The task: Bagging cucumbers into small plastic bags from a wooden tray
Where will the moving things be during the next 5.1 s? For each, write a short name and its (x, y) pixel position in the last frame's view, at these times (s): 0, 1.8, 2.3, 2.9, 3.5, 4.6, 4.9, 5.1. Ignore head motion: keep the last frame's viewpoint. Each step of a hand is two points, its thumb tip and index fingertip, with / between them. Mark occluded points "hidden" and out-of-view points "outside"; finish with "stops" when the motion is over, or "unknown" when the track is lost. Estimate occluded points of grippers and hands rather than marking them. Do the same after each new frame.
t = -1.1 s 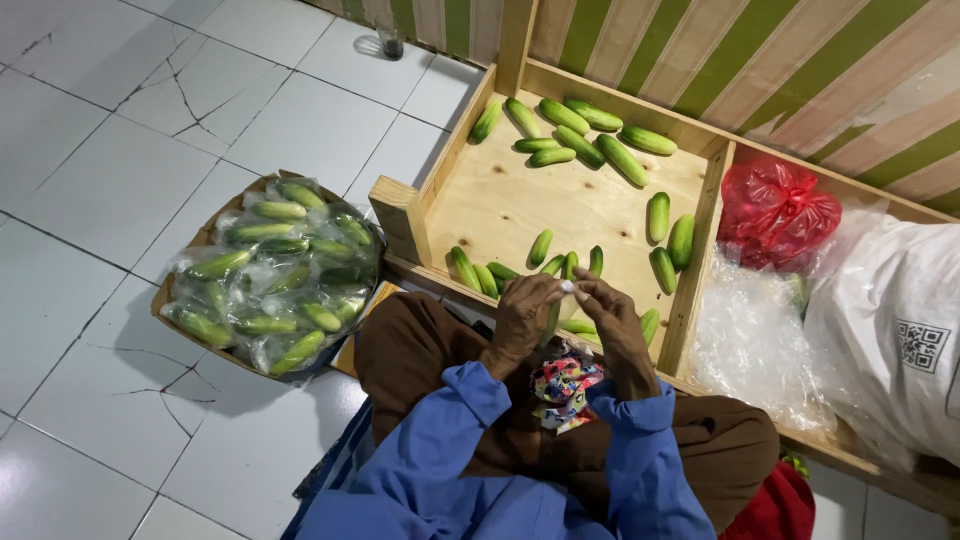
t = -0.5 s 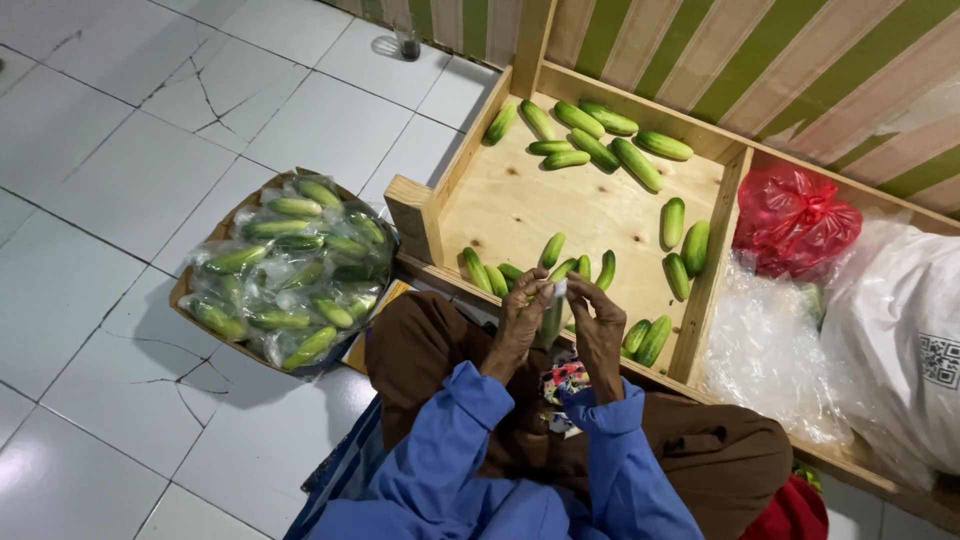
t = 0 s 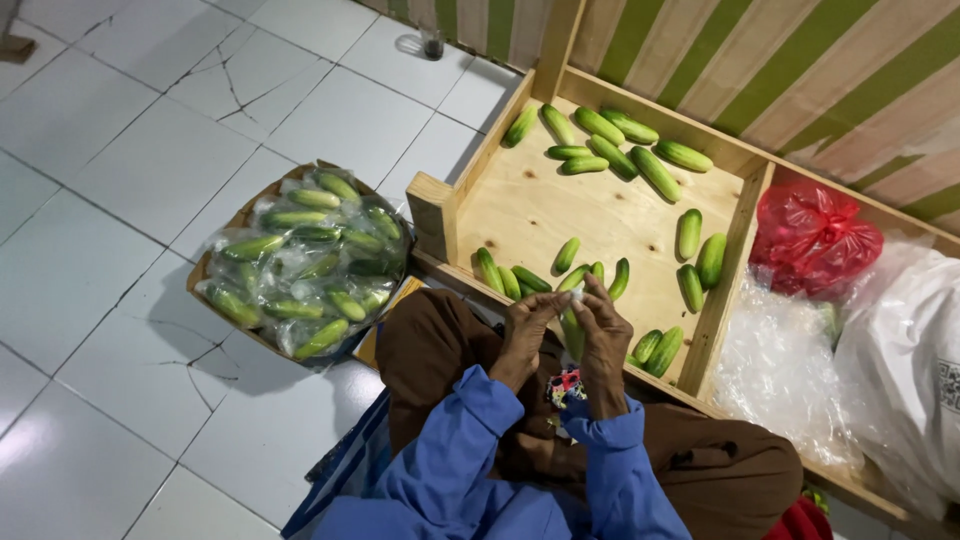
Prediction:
cucumber in a clear bag: (571, 328) (362, 252) stops
left hand: (572, 296)/(567, 296) (341, 257)/(338, 251) (375, 284)/(377, 278) (400, 284)/(400, 276) (396, 286)/(398, 290) (429, 291)/(438, 281) (481, 275)/(491, 265) (494, 279)/(505, 266)
right hand: (570, 305)/(572, 295) (397, 255)/(391, 248) (379, 266)/(384, 244) (377, 262)/(385, 261) (380, 254)/(388, 265) (435, 263)/(430, 257) (532, 270)/(529, 265) (540, 276)/(548, 266)

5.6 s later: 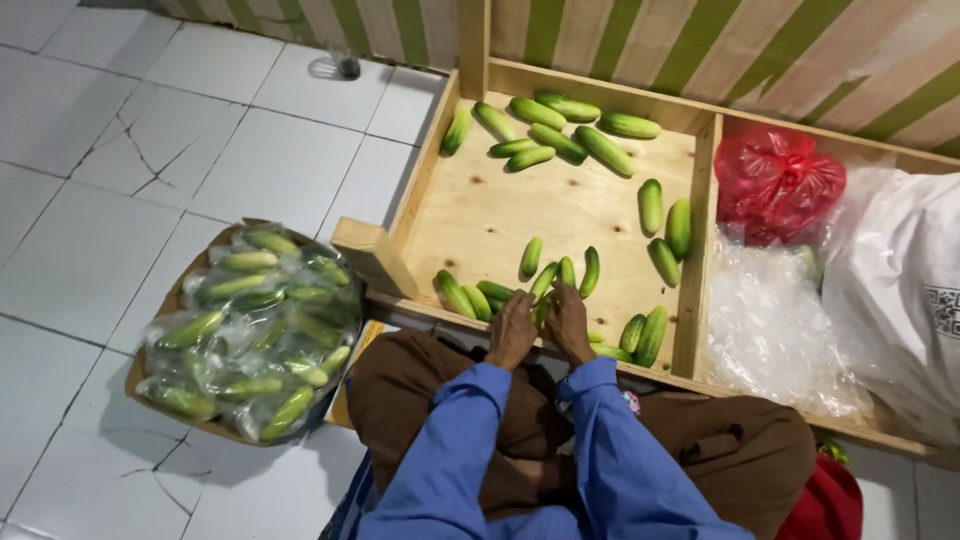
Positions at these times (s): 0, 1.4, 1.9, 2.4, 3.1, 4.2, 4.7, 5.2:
colorful floral cloth: (629, 402) (629, 402) (629, 402) (629, 402) (587, 417) (600, 404) (581, 384) (602, 399)
light green cucumber: (545, 279) (558, 275) (545, 286) (545, 293) (523, 290) (517, 321) (569, 390) (566, 397)
short green cucumber: (531, 258) (536, 243) (509, 178) stops
stubby green cucumber: (567, 274) (587, 277) (580, 281) (574, 292) (582, 293) stops
left hand: (525, 314)/(534, 301) (532, 314)/(534, 292) (533, 301)/(533, 292) (553, 294)/(534, 294) (539, 293)/(522, 287) (513, 304)/(527, 292) (583, 359)/(586, 350) (583, 360)/(583, 347)
right hand: (550, 304)/(551, 278) (557, 295)/(567, 273) (558, 290)/(559, 284) (558, 310)/(568, 297) (584, 370)/(594, 367) (610, 367)/(616, 356) (586, 446)/(586, 428) (605, 372)/(608, 364)

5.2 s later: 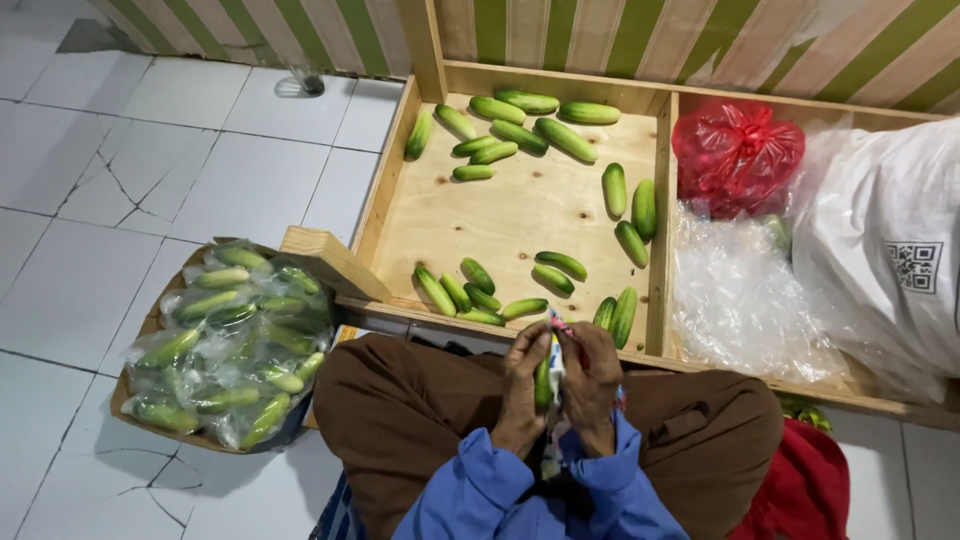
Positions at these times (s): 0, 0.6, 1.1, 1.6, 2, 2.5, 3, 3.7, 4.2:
colorful floral cloth: (557, 369) (541, 366) (532, 373) (581, 367) (556, 370) (552, 399) (544, 376) stops
light green cucumber: (543, 378) (541, 341) (539, 343) (556, 356) (529, 333) (506, 322) (674, 288) (687, 319) (695, 315)
left hand: (545, 335)/(547, 324) (535, 324)/(539, 309) (531, 328)/(536, 313) (545, 341)/(557, 320) (534, 334)/(542, 320) (507, 304)/(529, 318) (712, 298)/(698, 290) (707, 327)/(702, 310) (718, 322)/(716, 298)
right hand: (562, 343)/(564, 336) (555, 370)/(555, 358) (547, 381)/(544, 371) (572, 345)/(580, 320) (553, 368)/(547, 372) (559, 372)/(563, 361) (726, 305)/(753, 292) (753, 298)/(797, 283) (759, 298)/(771, 283)

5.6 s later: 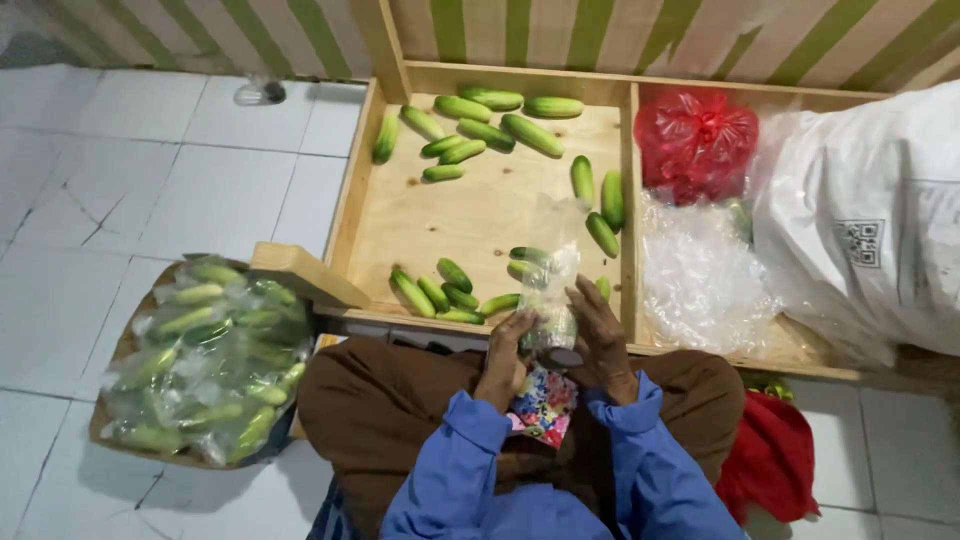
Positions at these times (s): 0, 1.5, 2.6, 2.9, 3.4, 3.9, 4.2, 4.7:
light green cucumber: (530, 339) (500, 351) (501, 354) (494, 347) hidden hidden hidden hidden
small clear plastic bag: (554, 278) (448, 292) (483, 326) (494, 330) (511, 333) (534, 327) (533, 313) (524, 336)
left hand: (535, 308)/(538, 313) (443, 305)/(447, 305) (493, 324)/(487, 337) (509, 340)/(504, 352) (508, 352)/(507, 339) (524, 320)/(526, 316) (522, 318)/(518, 319) (512, 320)/(505, 319)
right hand: (595, 347)/(594, 324) (510, 376)/(517, 351) (501, 369)/(519, 348) (501, 374)/(520, 347) (529, 331)/(538, 336) (545, 307)/(554, 308) (541, 337)/(547, 312) (548, 330)/(541, 328)

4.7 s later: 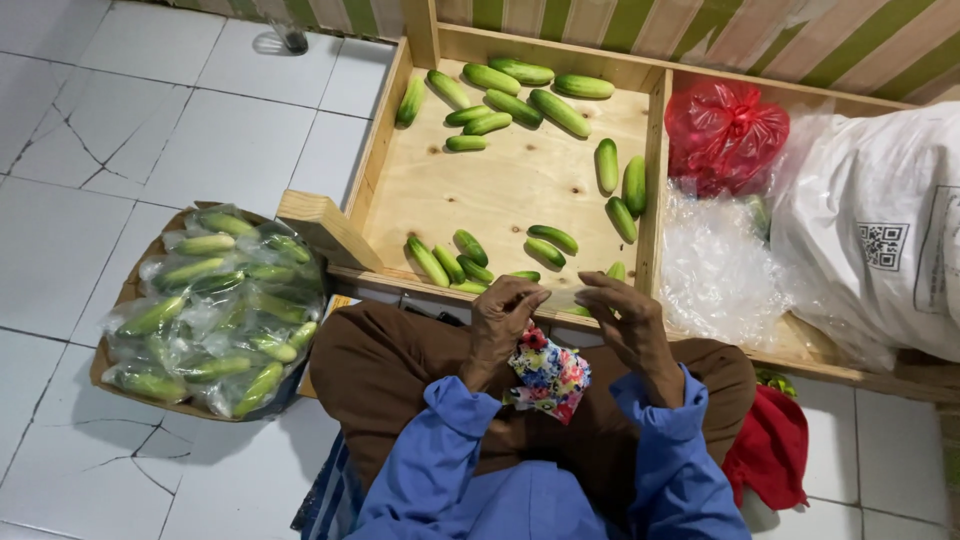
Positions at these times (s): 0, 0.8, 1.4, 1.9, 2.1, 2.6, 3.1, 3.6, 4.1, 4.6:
small clear plastic bag: (558, 305) (564, 297) (553, 352) (560, 361) (561, 351) (558, 346) (534, 351) (525, 354) (519, 359) (527, 364)
left hand: (548, 287)/(541, 285) (557, 271)/(548, 274) (568, 315)/(549, 308) (560, 332)/(564, 327) (564, 325)/(566, 315) (567, 317)/(562, 309) (548, 310)/(538, 303) (547, 311)/(542, 305) (545, 320)/(546, 305) (533, 315)/(536, 317)
right hand: (581, 300)/(575, 298) (582, 287)/(586, 275) (573, 327)/(573, 306) (578, 315)/(584, 310) (575, 328)/(581, 313) (571, 333)/(575, 314) (556, 323)/(560, 319) (548, 331)/(555, 314) (546, 333)/(547, 312) (546, 324)/(545, 294)

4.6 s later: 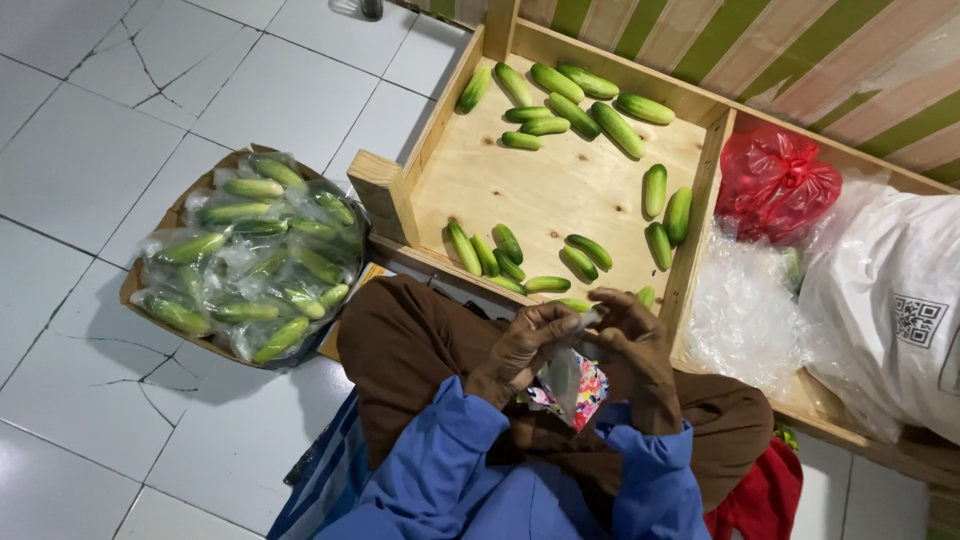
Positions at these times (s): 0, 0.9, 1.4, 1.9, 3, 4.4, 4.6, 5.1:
small clear plastic bag: (564, 366) (560, 349) (568, 281) (536, 314) (539, 317) (550, 301) (549, 305) (531, 306)
left hand: (578, 319)/(580, 323) (588, 313)/(580, 308) (527, 276)/(535, 278) (534, 315)/(549, 328) (544, 301)/(539, 297) (555, 293)/(557, 289) (561, 300)/(555, 292) (526, 288)/(526, 275)
right hand: (594, 331)/(595, 302) (594, 322)/(598, 312) (584, 251)/(592, 243) (545, 351)/(545, 347) (550, 306)/(543, 305) (553, 292)/(553, 286) (551, 294)/(550, 291) (537, 298)/(539, 279)

